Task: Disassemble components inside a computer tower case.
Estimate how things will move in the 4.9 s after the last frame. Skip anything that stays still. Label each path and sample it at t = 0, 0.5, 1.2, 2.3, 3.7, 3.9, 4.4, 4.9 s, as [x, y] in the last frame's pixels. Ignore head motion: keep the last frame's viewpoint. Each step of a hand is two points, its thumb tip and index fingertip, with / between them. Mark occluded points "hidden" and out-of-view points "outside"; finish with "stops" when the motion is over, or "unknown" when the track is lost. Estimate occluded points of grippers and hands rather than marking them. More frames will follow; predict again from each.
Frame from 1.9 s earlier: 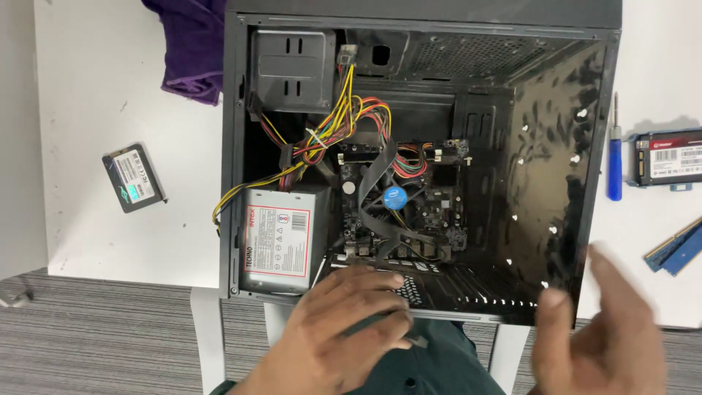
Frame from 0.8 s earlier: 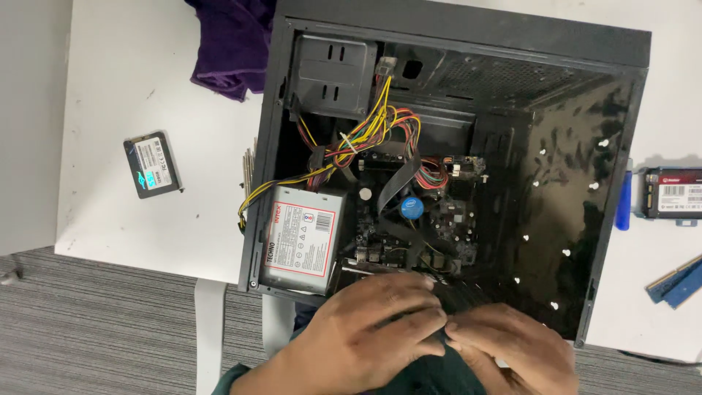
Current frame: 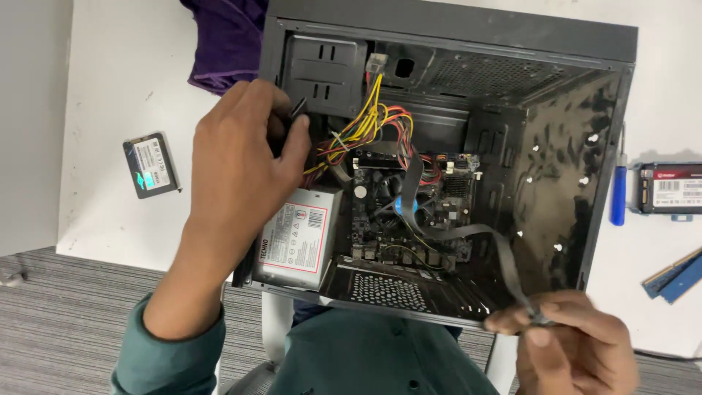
flat black ribbon cable: [444, 234] [472, 230] [491, 255] [459, 180] [476, 201] [478, 201] [474, 195] [526, 204]
bundle of multicolored power wires: [360, 129] [360, 129] [377, 87] [350, 122] stops
left hand: [300, 118]/[280, 117] [426, 153]/[428, 144] [395, 141]/[407, 137] [308, 219]/[295, 183] [315, 210]/[306, 178] [314, 210]/[305, 180] [424, 226]/[435, 188] [532, 215]/[537, 199]
right hand: [543, 328]/[549, 314] [566, 306]/[565, 300] outside/[683, 350] [531, 209]/[551, 187] [620, 203]/[597, 206] [624, 207]/[601, 207] [560, 225]/[574, 206] [561, 236]/[574, 210]

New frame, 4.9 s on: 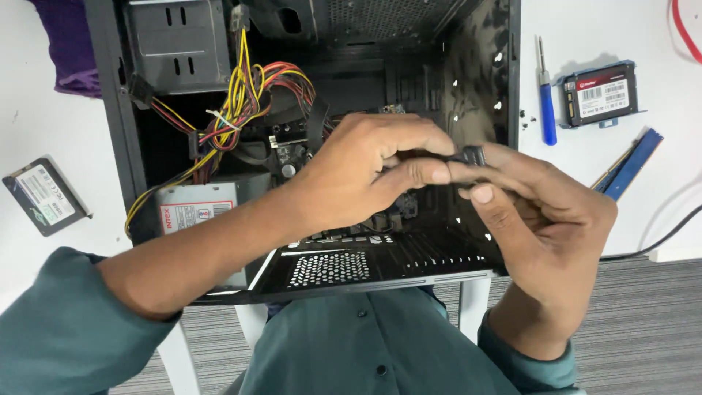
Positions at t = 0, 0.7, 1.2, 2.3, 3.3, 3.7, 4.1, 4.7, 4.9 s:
flat black ribbon cable: [439, 157] [308, 139] [310, 133] [379, 111] [357, 74] [359, 70] [366, 92] [398, 146] [405, 157]
left hand: [444, 167]/[449, 148] [393, 174]/[385, 177] [390, 169]/[385, 171] [360, 135]/[357, 130] [354, 89]/[341, 83] [344, 84]/[336, 82] [358, 100]/[353, 92] [398, 151]/[404, 144] [398, 159]/[406, 151]
right hand: [480, 182]/[489, 150] [533, 207]/[560, 195] [513, 207]/[541, 196] [438, 202]/[467, 189] [430, 207]/[453, 197] [443, 208]/[466, 200] [474, 203]/[509, 194] [477, 203]/[509, 196] [480, 204]/[510, 196]

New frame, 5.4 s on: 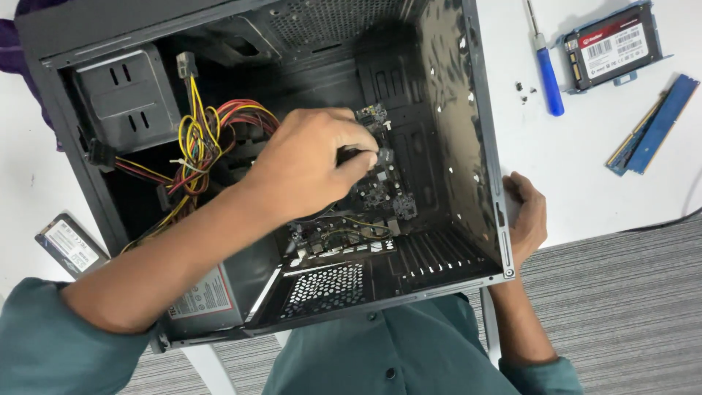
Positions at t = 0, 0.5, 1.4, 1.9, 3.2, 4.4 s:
flat black ribbon cable: [367, 155] [390, 149] [386, 152] [282, 142] [271, 149] [271, 147]
left hand: [375, 164]/[375, 157] [395, 159]/[393, 155] [397, 171]/[406, 160] [381, 164]/[385, 157] [386, 164]/[390, 163] [382, 162]/[384, 162]

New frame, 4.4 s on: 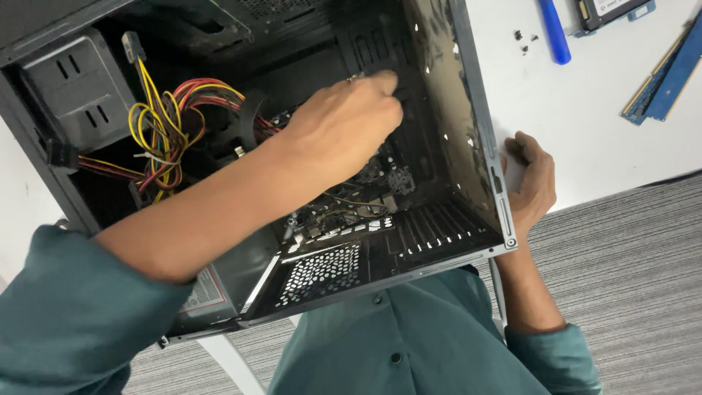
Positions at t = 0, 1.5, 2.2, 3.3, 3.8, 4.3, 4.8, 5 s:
flat black ribbon cable: [249, 118] [257, 117] [260, 107] hidden hidden hidden hidden hidden
left hand: [369, 126]/[372, 125] [377, 130]/[381, 128] [381, 126]/[382, 129] [426, 90]/[439, 89] unknown
right hand: [499, 152]/[522, 136] [503, 153]/[525, 135] [501, 153]/[525, 138] [496, 167]/[534, 142] [514, 174]/[528, 152] [518, 173]/[526, 156] [537, 150]/[564, 120] [603, 113]/[624, 87]

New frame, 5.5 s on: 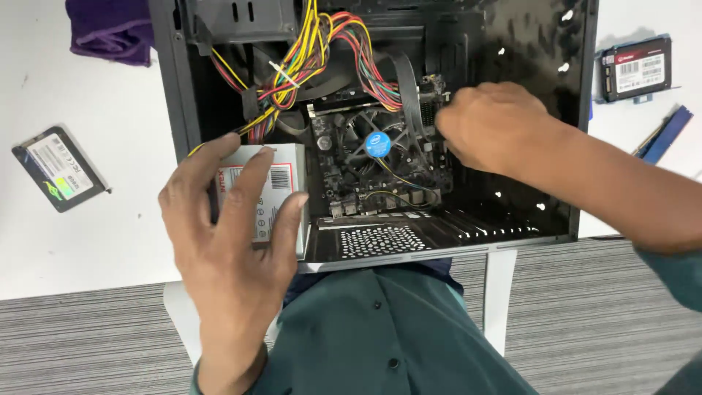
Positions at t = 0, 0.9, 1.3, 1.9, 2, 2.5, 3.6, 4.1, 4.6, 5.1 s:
flat black ribbon cable: [409, 104] [418, 93] [414, 85] stops
bundle of multicolored power wires: [302, 60] [302, 60] [302, 60] [302, 60] [302, 60] [302, 60] [302, 60] [316, 65] [317, 108] [332, 143]
yellow and black CPU power cable: [203, 148] [203, 148] [203, 148] [203, 148] [203, 148] [203, 148] [203, 148] [176, 178] [169, 172] [130, 157]
left hand: [304, 200]/[267, 156] [302, 183]/[269, 153] [306, 180]/[272, 158] [302, 190]/[277, 163] [301, 191]/[278, 164] [300, 190]/[280, 161] [179, 205]/[127, 171] [154, 208]/[140, 202] [130, 215]/[103, 184] [183, 194]/[103, 132]
right hand: [459, 142]/[466, 132] [458, 121]/[453, 113] [458, 130]/[459, 115] [601, 179]/[614, 156] [600, 179]/[595, 156] [600, 179]/[587, 160] [382, 109]/outside [357, 80]/[322, 17] [384, 154]/[337, 90] [418, 227]/[368, 180]

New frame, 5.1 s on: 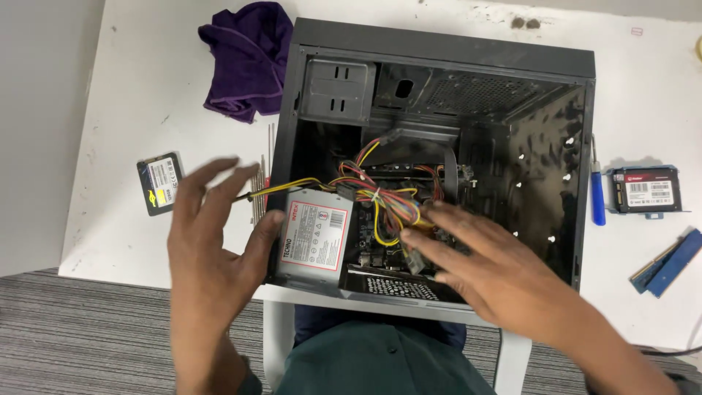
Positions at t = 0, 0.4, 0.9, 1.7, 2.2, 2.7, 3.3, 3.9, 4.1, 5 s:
flat black ribbon cable: [450, 170] [450, 170] [450, 170] [333, 156] [342, 151] [377, 136] [395, 116] [342, 146] [341, 155] [453, 159]
left hand: [280, 216]/[251, 166] [385, 220]/[351, 112] [384, 266]/[371, 196] [376, 255]/[355, 212] [371, 256]/[354, 211] [372, 258]/[355, 213] [369, 252]/[354, 210] [366, 253]/[353, 203] stops
right hand: [437, 282]/[407, 236] [450, 278]/[400, 243] [460, 268]/[414, 236] [342, 166]/[339, 137] [339, 159]/[336, 171] [384, 139]/[366, 128] [411, 110]/[402, 100] [369, 158]/[355, 148] [382, 148]/[351, 135] [467, 165]/[465, 133]

